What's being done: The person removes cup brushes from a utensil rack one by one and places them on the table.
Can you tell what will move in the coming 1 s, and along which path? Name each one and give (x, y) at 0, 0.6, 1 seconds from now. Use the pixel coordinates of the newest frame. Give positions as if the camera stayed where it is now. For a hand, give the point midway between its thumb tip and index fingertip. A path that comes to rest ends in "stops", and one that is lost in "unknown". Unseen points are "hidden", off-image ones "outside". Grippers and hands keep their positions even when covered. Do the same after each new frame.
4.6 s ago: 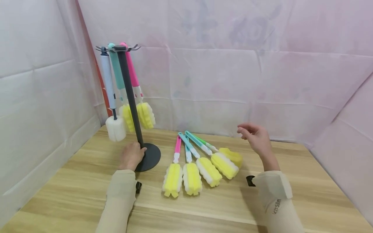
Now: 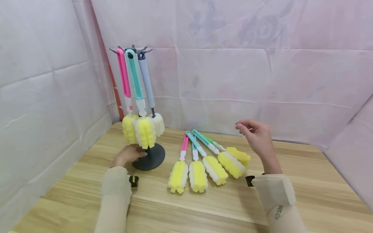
right hand: (244, 125) (216, 121) (187, 110)

